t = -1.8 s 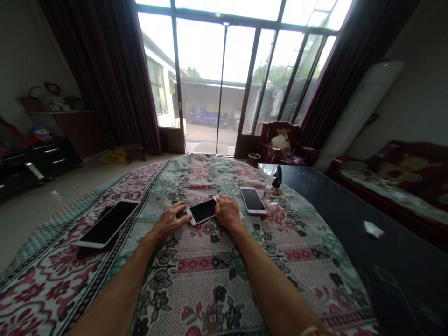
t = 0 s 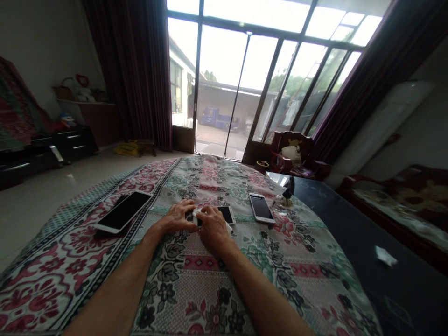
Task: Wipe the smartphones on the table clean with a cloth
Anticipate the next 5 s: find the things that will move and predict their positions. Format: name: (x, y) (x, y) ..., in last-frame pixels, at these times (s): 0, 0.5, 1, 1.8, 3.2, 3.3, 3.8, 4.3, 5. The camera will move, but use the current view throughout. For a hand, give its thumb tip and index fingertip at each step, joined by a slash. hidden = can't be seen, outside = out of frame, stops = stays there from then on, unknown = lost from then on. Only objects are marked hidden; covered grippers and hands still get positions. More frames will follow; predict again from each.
white wiping cloth: (197, 214) (220, 206) (221, 206) (220, 204) (205, 213) (213, 209) (219, 204) (202, 209) (219, 202)
right hand: (200, 222)/(195, 216) (222, 214)/(215, 210) (224, 212)/(217, 209) (223, 209)/(216, 207) (207, 219)/(200, 218) (216, 214)/(208, 211) (222, 210)/(216, 205) (204, 220)/(198, 212) (222, 208)/(217, 206)

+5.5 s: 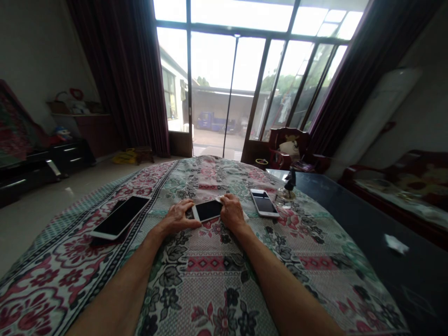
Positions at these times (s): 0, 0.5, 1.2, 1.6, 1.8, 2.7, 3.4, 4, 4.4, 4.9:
white wiping cloth: (223, 200) (194, 210) (196, 209) (212, 199) (222, 198) (221, 201) (228, 201) (213, 201) (207, 210) (227, 206)
right hand: (225, 204)/(218, 202) (201, 219)/(191, 218) (199, 218)/(193, 212) (218, 206)/(209, 203) (224, 205)/(218, 203) (223, 209)/(218, 207) (231, 205)/(226, 204) (218, 209)/(211, 207) (212, 220)/(204, 215) (237, 215)/(224, 207)

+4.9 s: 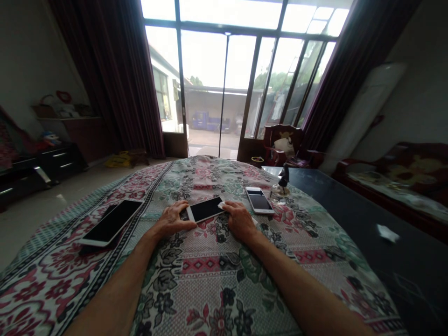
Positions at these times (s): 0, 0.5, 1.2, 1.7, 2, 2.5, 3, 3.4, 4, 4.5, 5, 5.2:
white wiping cloth: (222, 205) (221, 204) (222, 201) (219, 200) (215, 199) (208, 203) (205, 208) (209, 210) (209, 199) (206, 211) (238, 219) (240, 231)
left hand: (194, 223)/(192, 207) (195, 225)/(190, 208) (202, 227)/(195, 220) (204, 226)/(199, 225) (202, 224)/(202, 222) (201, 223)/(202, 228) stops
right hand: (232, 213)/(219, 206) (231, 213)/(219, 204) (232, 212)/(220, 201) (230, 209)/(217, 200) (226, 209)/(213, 203) (214, 206)/(207, 209) (213, 212)/(205, 215) (216, 213)/(207, 216) (217, 206)/(209, 207) (218, 216)/(212, 221) (227, 205)/(223, 209) (227, 215)/(224, 221)

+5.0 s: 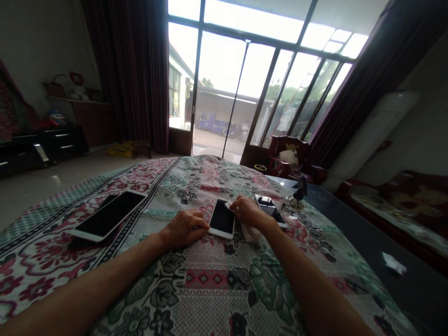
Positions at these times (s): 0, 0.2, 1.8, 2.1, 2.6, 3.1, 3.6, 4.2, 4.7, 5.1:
white wiping cloth: (247, 229) (251, 243) hidden (215, 199) (210, 208) (226, 203) (222, 199) (242, 256) (216, 208) (215, 230)
right hand: (237, 212)/(232, 216) (238, 224)/(234, 229) unknown

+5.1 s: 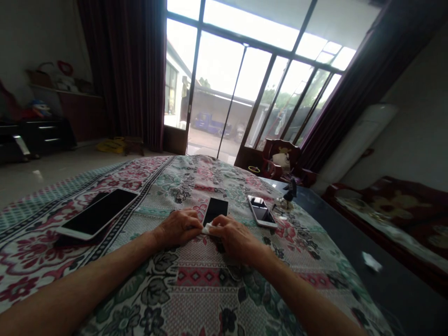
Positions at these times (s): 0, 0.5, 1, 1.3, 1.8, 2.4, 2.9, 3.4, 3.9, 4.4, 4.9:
white wiping cloth: (208, 229) (210, 198) (205, 217) (202, 220) (203, 222) (211, 222) (221, 202) (230, 227) (227, 238) (216, 202) (202, 210)
left hand: (202, 228)/(200, 234) (202, 227)/(200, 234) (202, 228)/(199, 234) (202, 229)/(199, 234) (201, 228)/(197, 235) (202, 229)/(199, 234) (202, 233)/(201, 229) (194, 223)/(202, 215) (204, 230)/(199, 210) (203, 229)/(198, 213) (202, 229)/(197, 214)
right hand: (218, 236)/(208, 238) (217, 202)/(208, 204) (212, 224)/(200, 223) (211, 230)/(198, 230) (210, 230)/(199, 230) (222, 227)/(210, 230) (229, 210)/(218, 204) (231, 208)/(224, 206) (220, 212)/(211, 212) (221, 208)/(213, 209) (204, 223)/(199, 222)

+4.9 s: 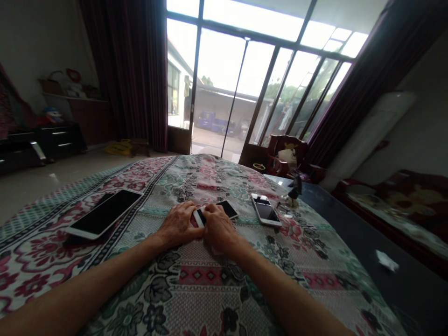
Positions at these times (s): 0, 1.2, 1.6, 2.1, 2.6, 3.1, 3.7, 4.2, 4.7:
white wiping cloth: (204, 209) (216, 206) (209, 203) (200, 202) (212, 207) (199, 207) (225, 203) (237, 242) (199, 218)
left hand: (205, 229)/(200, 214) (206, 231)/(200, 213) (200, 222)/(196, 204) (200, 218)/(200, 210) (198, 219)/(200, 207) (198, 218)/(201, 208) stops
right hand: (207, 223)/(202, 221) (225, 214)/(214, 216) (216, 213)/(206, 206) (210, 213)/(199, 210) (220, 215)/(211, 217) (205, 220)/(197, 213) (226, 212)/(221, 213) (225, 217)/(221, 220) (205, 224)/(199, 226)

